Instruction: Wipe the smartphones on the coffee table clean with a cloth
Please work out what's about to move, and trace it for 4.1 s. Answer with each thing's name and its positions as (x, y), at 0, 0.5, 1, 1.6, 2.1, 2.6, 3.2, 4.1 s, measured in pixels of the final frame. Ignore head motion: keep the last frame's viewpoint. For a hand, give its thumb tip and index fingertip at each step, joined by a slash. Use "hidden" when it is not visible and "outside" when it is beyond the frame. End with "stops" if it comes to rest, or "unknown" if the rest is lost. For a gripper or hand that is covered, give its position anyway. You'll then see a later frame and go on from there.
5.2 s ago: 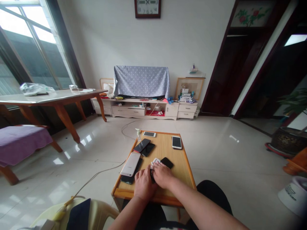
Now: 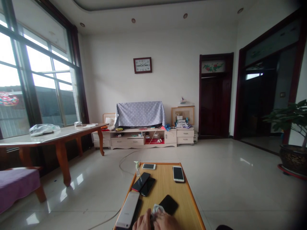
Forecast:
small white wiping cloth: (158, 210) (156, 207) (156, 208) (172, 205) (171, 202) (165, 196) (176, 199) (175, 204)
right hand: (155, 223)/(151, 219) (153, 218)/(149, 214) (154, 220)/(149, 213) (170, 219)/(166, 209) (168, 215)/(165, 208) (161, 205)/(158, 200) (175, 212)/(171, 201) (179, 204)/(177, 193)

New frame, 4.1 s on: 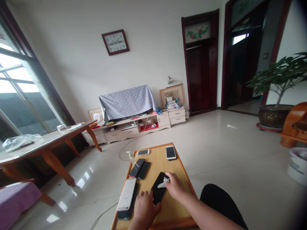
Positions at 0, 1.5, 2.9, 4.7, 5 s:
black smartphone: (159, 188) (154, 189) (150, 189) (151, 186) (150, 191)
small white wiping cloth: (164, 183) (158, 176) (152, 189) (161, 183) (161, 185)
left hand: (157, 204)/(153, 196) (147, 199)/(148, 196) (145, 200)/(146, 199) (145, 197)/(145, 202) (142, 197)/(142, 190)
right hand: (168, 182)/(166, 173) (160, 173)/(160, 172) (151, 181)/(152, 185) (159, 180)/(159, 177) unknown

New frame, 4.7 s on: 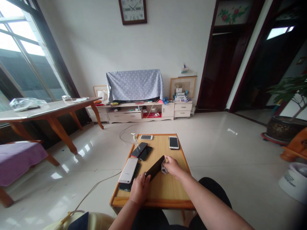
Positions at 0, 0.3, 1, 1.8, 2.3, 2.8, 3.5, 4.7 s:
black smartphone: (155, 168) (154, 172) (156, 174) (155, 176) (156, 175) (154, 175) (156, 175) (157, 172)
small white wiping cloth: (165, 167) (165, 168) (166, 171) (163, 170) (158, 173) (158, 172) (153, 177) (153, 179)
left hand: (149, 176)/(149, 181) (147, 176)/(146, 170) (147, 177)/(148, 171) (151, 186)/(147, 173) (151, 188)/(149, 175) (153, 187)/(148, 175) (150, 187)/(148, 175) (149, 187)/(148, 172)

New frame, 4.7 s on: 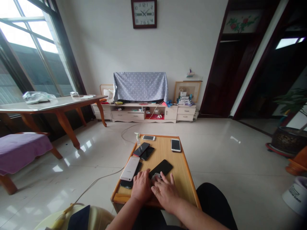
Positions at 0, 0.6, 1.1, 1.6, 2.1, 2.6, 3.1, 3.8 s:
small white wiping cloth: (156, 178) (165, 169) (165, 168) (169, 165) (167, 166) (167, 165) (166, 163) (151, 170)
left hand: (151, 185)/(151, 171) (153, 185)/(151, 171) (153, 185)/(151, 172) (153, 185)/(151, 172) (153, 186)/(150, 172) (154, 185)/(150, 172) (153, 184)/(149, 170) (150, 179)/(145, 163)
right hand: (155, 185)/(152, 179) (160, 175)/(159, 171) (162, 174)/(161, 169) (165, 171)/(164, 166) (162, 172)/(161, 168) (163, 169)/(161, 166) (161, 166)/(160, 164) (151, 175)/(147, 173)

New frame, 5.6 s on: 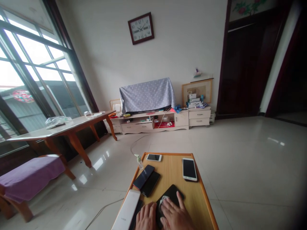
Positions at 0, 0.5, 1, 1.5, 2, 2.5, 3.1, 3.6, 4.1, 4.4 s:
small white wiping cloth: (164, 201) (164, 196) (162, 196) (166, 194) (166, 201) (167, 202) (175, 190) (175, 193) (174, 191) (164, 205)
right hand: (162, 218)/(159, 207) (160, 213)/(158, 200) (160, 211)/(156, 199) (163, 208)/(159, 197) (165, 216)/(161, 204) (165, 219)/(161, 206) (174, 206)/(171, 194) (173, 206)/(171, 196) (171, 206)/(169, 196) (162, 223)/(159, 211)

